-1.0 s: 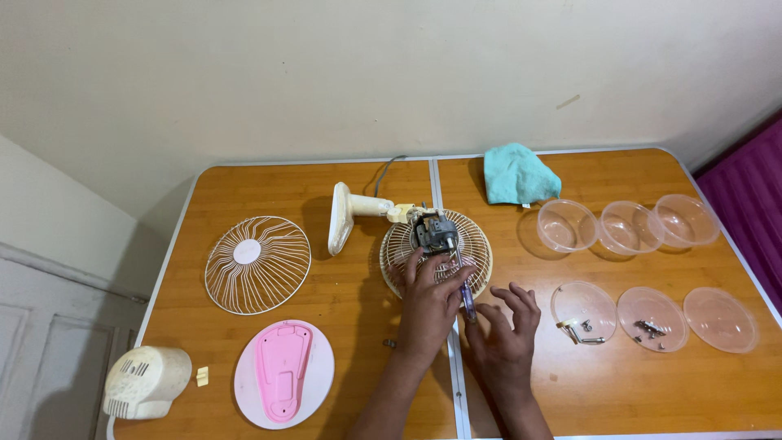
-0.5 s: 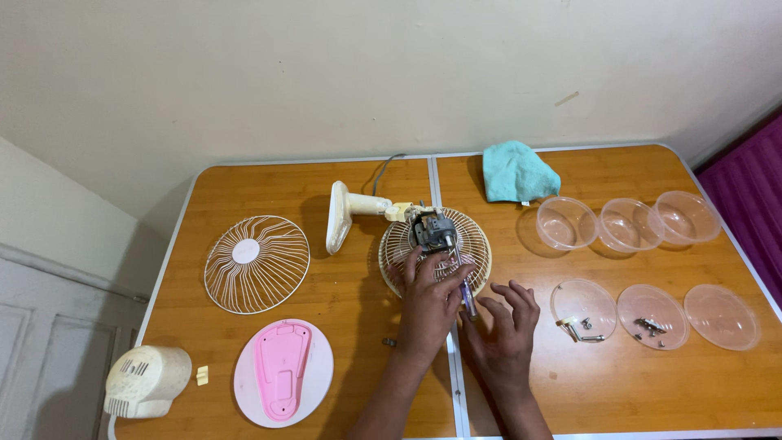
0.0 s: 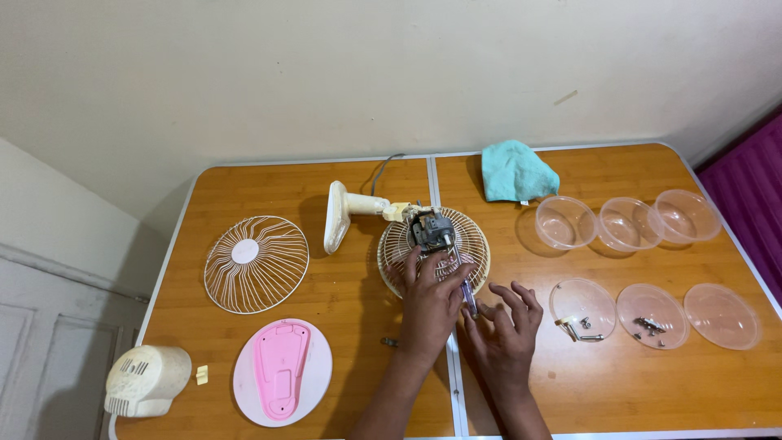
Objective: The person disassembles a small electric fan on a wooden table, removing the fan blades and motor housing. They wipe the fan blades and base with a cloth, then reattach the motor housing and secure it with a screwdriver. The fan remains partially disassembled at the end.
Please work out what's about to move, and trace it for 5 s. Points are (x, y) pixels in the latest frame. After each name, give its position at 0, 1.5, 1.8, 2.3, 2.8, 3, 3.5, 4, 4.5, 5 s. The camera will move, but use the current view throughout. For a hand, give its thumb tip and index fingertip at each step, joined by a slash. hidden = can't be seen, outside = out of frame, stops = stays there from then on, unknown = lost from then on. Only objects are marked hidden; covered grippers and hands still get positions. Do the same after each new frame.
purple-handled screwdriver: (467, 291) (489, 333) (484, 348) (481, 352) (480, 353) (480, 356) (492, 368) (503, 382) (480, 396) (481, 375)
left hand: (459, 291)/(472, 267) (439, 326)/(449, 310) (441, 333)/(442, 328) (442, 337)/(442, 337) (441, 340)/(442, 335) (442, 340)/(442, 336) (449, 348)/(449, 347) (465, 359)/(465, 358) (423, 363)/(421, 345) (407, 375)/(395, 344)
right hand: (467, 317)/(477, 306) (508, 325)/(509, 311) (507, 337)/(506, 317) (503, 337)/(505, 319) (503, 337)/(502, 319) (504, 338)/(503, 319) (518, 344)/(516, 328) (529, 351)/(529, 333) (483, 383)/(482, 366) (454, 405)/(455, 386)

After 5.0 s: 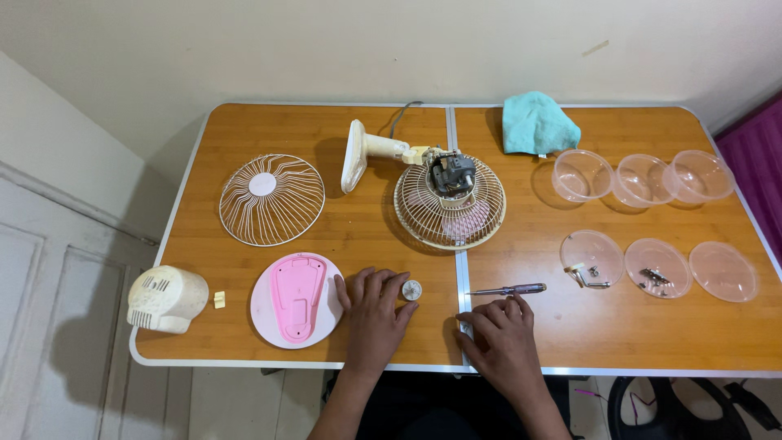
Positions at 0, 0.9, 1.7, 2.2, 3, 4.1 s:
left hand: (416, 307)/(405, 277) (419, 302)/(406, 272) (423, 223)/(410, 197) (440, 230)/(425, 204) (471, 266)/(467, 229) (397, 198)/(394, 162)
right hand: (460, 335)/(462, 317) (453, 318)/(457, 313) (452, 271)/(453, 234) (460, 259)/(467, 228) (480, 243)/(488, 214) (471, 240)/(480, 209)

